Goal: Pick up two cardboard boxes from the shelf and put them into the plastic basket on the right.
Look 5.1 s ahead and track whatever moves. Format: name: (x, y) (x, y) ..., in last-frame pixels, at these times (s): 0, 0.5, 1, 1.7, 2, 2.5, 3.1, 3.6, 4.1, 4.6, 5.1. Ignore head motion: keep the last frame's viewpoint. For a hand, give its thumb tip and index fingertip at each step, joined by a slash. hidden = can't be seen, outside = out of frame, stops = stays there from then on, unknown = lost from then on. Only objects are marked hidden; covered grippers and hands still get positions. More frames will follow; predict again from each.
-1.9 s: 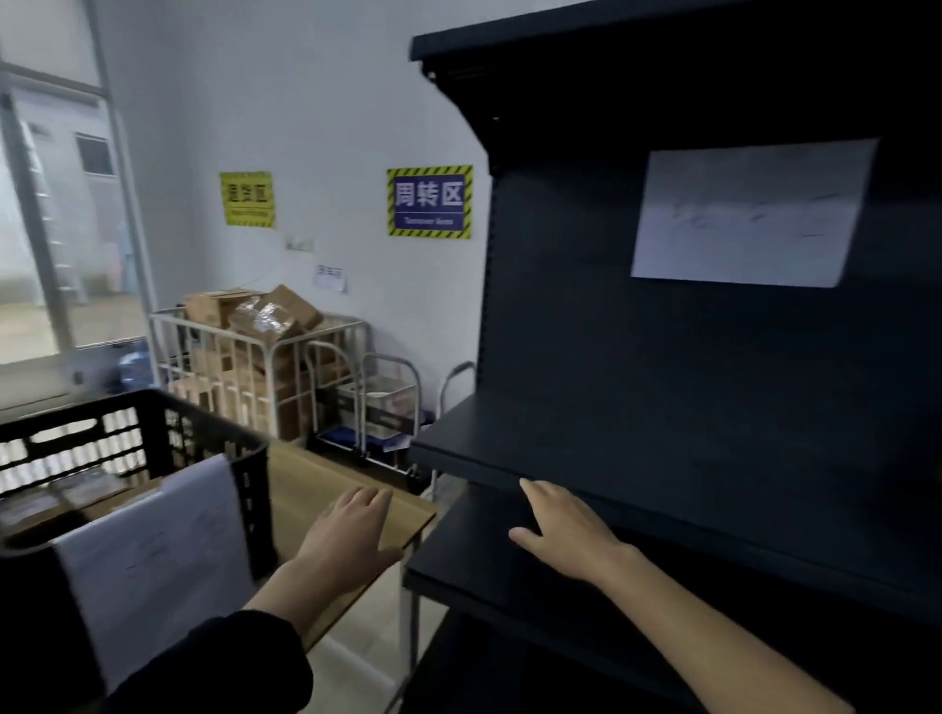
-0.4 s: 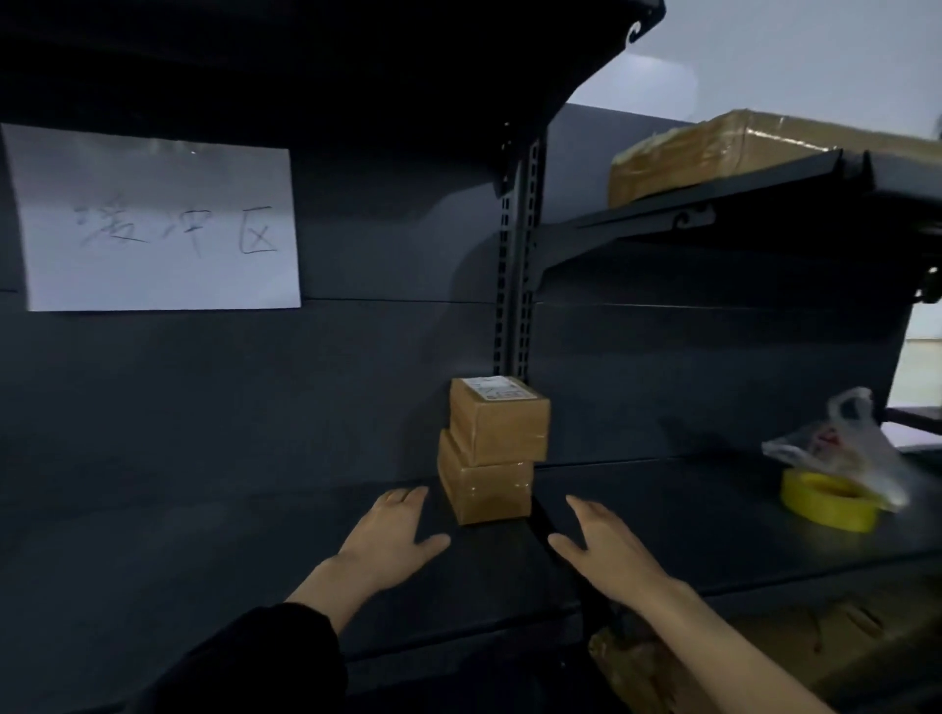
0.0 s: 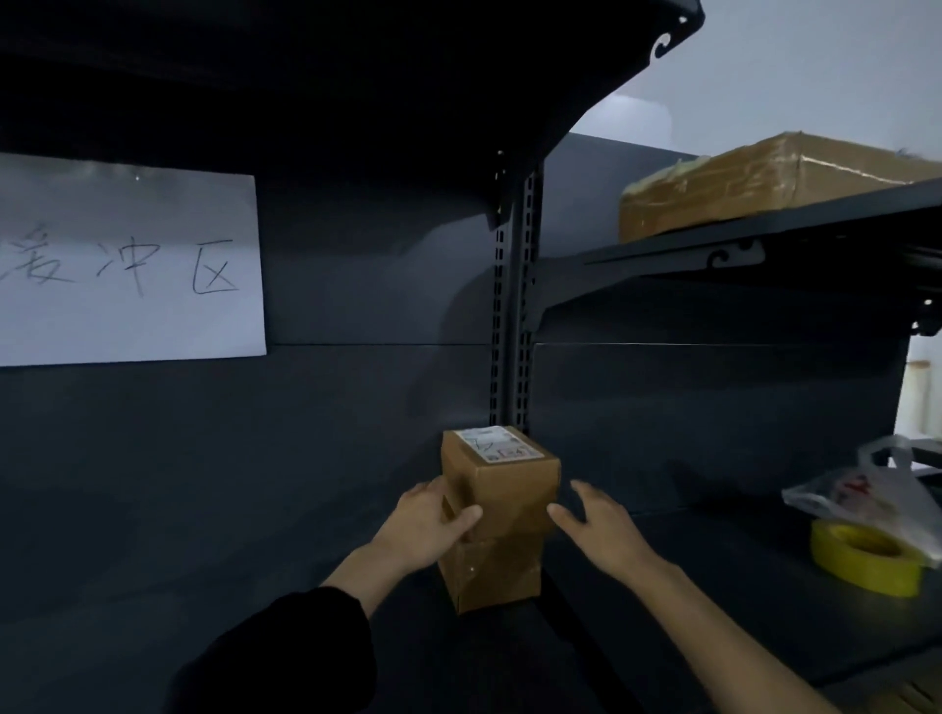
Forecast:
small cardboard box with scribbled label: (500, 483) (463, 464) (326, 534) (285, 570) (263, 574) (263, 574) (263, 574) (263, 574) (281, 565) (291, 555) (226, 619)
small cardboard box with green-tinted label: (492, 567) (492, 567) (492, 567) (492, 567) (484, 544) (487, 515) (441, 563) (413, 561) (392, 549) (411, 541) (385, 588)
left hand: (483, 503)/(465, 479) (417, 456)/(426, 446) (309, 618)/(267, 514) (304, 563)/(269, 494) (451, 540)/(437, 521) (461, 571)/(458, 525) (391, 637)/(388, 559) (261, 658)/(228, 605) (254, 672)/(236, 585) (261, 653)/(250, 577) outside/(160, 640)
right hand: (545, 503)/(569, 474) (505, 479)/(505, 480) (362, 592)/(372, 528) (492, 529)/(493, 492) (538, 527)/(549, 516) (515, 569)/(523, 541) (453, 634)/(472, 557) (434, 637)/(443, 555) (406, 626)/(424, 544) (427, 614)/(437, 537) (406, 680)/(410, 582)

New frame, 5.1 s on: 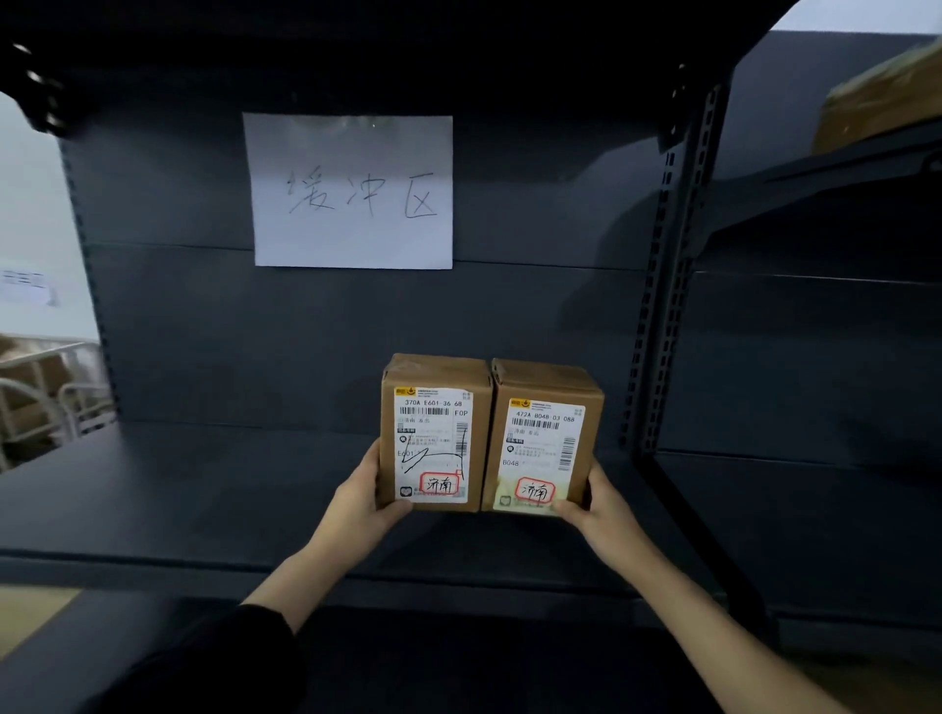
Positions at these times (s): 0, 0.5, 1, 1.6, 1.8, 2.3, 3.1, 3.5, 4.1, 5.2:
small cardboard box with scribbled label: (436, 434) (315, 455) (230, 461) (216, 464) (165, 460) outside outside outside hidden outside
small cardboard box with green-tinted label: (542, 439) (438, 448) (368, 449) (352, 450) (308, 443) (143, 455) outside outside outside outside
left hand: (412, 501)/(401, 435) (290, 534)/(277, 458) (194, 547)/(185, 464) (182, 547)/(159, 471) (130, 537)/(108, 487) outside outside outside unknown
right hand: (552, 504)/(559, 443) (448, 513)/(454, 450) (377, 519)/(388, 451) (361, 512)/(376, 449) (326, 497)/(344, 454) (164, 494)/(196, 450) outside outside outside outside

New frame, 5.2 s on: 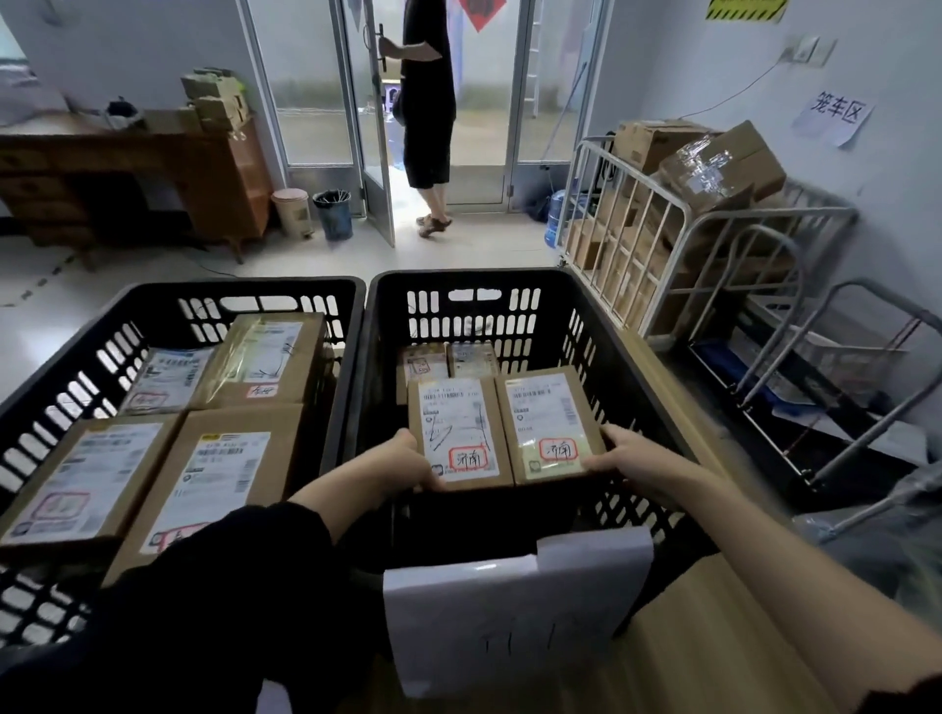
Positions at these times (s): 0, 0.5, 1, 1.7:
small cardboard box with scribbled label: (458, 431) (438, 437) (430, 432) (428, 434)
small cardboard box with green-tinted label: (549, 425) (527, 421) (517, 418) (516, 420)
left hand: (439, 492)/(426, 452) (425, 484)/(396, 436) (432, 474)/(416, 422) (430, 475)/(434, 394)
right hand: (579, 468)/(576, 441) (561, 462)/(540, 443) (531, 447)/(529, 379) (519, 455)/(506, 392)

